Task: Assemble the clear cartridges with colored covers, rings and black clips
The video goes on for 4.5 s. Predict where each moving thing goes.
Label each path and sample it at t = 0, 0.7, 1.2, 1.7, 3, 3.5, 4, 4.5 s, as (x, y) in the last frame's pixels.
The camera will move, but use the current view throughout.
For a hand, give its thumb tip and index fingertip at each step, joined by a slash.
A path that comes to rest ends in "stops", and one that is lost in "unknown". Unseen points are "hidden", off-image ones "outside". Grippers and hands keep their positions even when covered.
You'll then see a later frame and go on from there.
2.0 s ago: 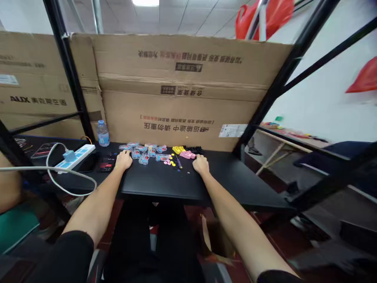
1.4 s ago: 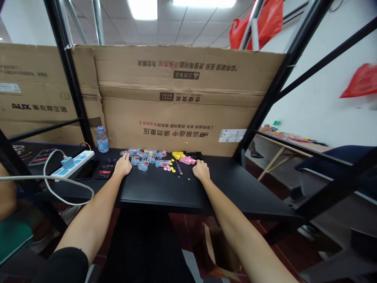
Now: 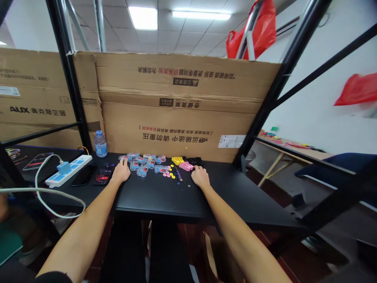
right hand: (195, 171)/(194, 169) (194, 171)/(193, 169) (194, 171)/(193, 169) (195, 171)/(194, 169) (200, 171)/(199, 172) (199, 171)/(200, 171) (194, 167)/(200, 174) (193, 169)/(199, 174)

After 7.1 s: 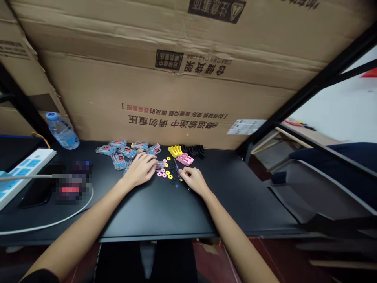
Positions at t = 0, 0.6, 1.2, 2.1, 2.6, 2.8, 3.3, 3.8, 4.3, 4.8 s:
left hand: (155, 166)/(159, 165) (153, 170)/(153, 167) (153, 169)/(153, 160) (151, 169)/(153, 161) (151, 168)/(153, 160) (149, 166)/(150, 160) (140, 169)/(139, 157) (136, 161)/(138, 151) (92, 155)/(111, 145) (135, 167)/(140, 166)
right hand: (179, 170)/(184, 179) (193, 160)/(193, 164) (187, 164)/(186, 161) (179, 175)/(177, 170) (183, 167)/(180, 167) (185, 167)/(181, 168) (161, 167)/(162, 156) (167, 161)/(165, 154) (201, 154)/(186, 146) (169, 168)/(163, 163)

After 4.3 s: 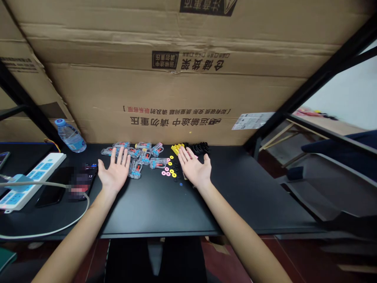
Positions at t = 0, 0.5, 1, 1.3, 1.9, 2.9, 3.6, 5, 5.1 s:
clear pistol-shaped cartridge: (158, 163) (158, 163) (162, 163) (160, 164) (155, 170) stops
pink plastic cover: (188, 159) (188, 159) (186, 158) (187, 159) (188, 158) (157, 159) stops
small pink ring: (168, 160) (168, 160) (168, 160) (168, 160) (168, 160) (168, 160) hidden (159, 158) (159, 158)
left hand: (98, 157)/(115, 147) (139, 167)/(144, 166) (162, 169)/(165, 161) (161, 167)/(163, 159) (157, 173)/(156, 168) (156, 161)/(157, 155) (152, 159)/(153, 154) (156, 162)/(154, 158) (156, 161)/(154, 158)
right hand: (204, 152)/(189, 145) (172, 167)/(167, 162) (187, 158)/(182, 155) (189, 157)/(185, 154) (186, 156)/(185, 155) (167, 153)/(165, 155) (163, 160)/(164, 161) (158, 158)/(159, 158) (158, 158)/(159, 159)

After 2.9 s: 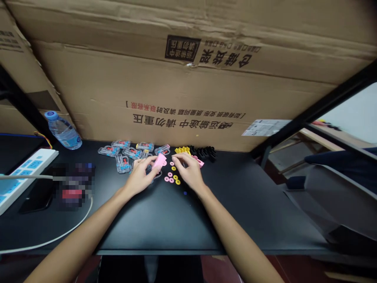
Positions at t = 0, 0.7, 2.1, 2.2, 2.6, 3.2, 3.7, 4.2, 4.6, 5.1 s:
small pink ring: (172, 164) hidden (164, 164) stops
right hand: (172, 157)/(170, 159) (166, 164)/(167, 164) (163, 163)/(163, 163) stops

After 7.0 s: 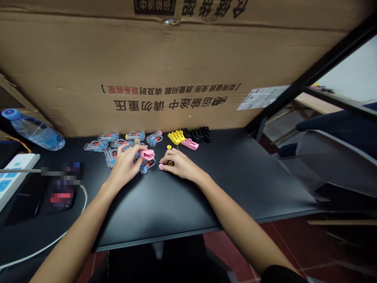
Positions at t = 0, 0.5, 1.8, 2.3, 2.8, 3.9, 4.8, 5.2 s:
clear pistol-shaped cartridge: (148, 165) (148, 165) (148, 165) (148, 165) (148, 165) (148, 165) (150, 173) (153, 175)
pink plastic cover: (147, 154) (153, 154) (156, 165) (153, 166) (155, 167) (161, 153) (171, 149) (170, 149)
small pink ring: (161, 166) (166, 156) (159, 164) (158, 165) (159, 164) hidden hidden hidden
left hand: (142, 156)/(147, 151) (154, 160)/(156, 151) (147, 159)/(155, 161) (148, 159)/(155, 162) (149, 160)/(155, 162) (151, 158)/(154, 151) (138, 167)/(153, 166) (156, 184)/(158, 170)
right hand: (159, 167)/(159, 166) (163, 156)/(167, 157) (156, 163)/(157, 162) (156, 167)/(158, 165) (156, 166)/(159, 166) (159, 157)/(155, 150) (166, 146)/(168, 153) (165, 146)/(166, 152)

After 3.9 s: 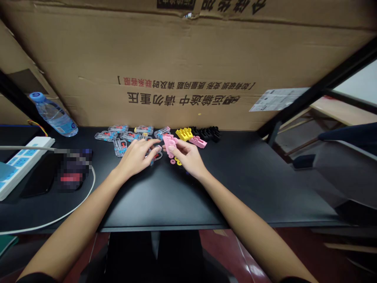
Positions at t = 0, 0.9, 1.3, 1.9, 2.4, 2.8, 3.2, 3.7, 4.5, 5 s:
clear pistol-shaped cartridge: (156, 156) (156, 163) (160, 164) (162, 157) (154, 149) (152, 147) (153, 148) (152, 147) (154, 150) (156, 146)
pink plastic cover: (170, 145) (179, 142) (179, 142) (178, 140) (173, 141) (170, 144) (171, 144) (169, 146) (166, 149) (169, 145)
left hand: (159, 149)/(162, 143) (145, 158)/(159, 159) (162, 176)/(164, 163) (164, 162)/(164, 155) (159, 140)/(154, 144) (158, 144)/(156, 134) (159, 145)/(157, 135) (160, 146)/(157, 137) (159, 148)/(157, 142) (159, 145)/(157, 140)
right hand: (167, 147)/(163, 142) (175, 138)/(175, 147) (174, 138)/(174, 146) (173, 139)/(171, 133) (172, 146)/(170, 132) (171, 149)/(168, 136) (171, 150)/(167, 138) (169, 152)/(165, 140) (167, 154)/(161, 143) (170, 150)/(166, 139)

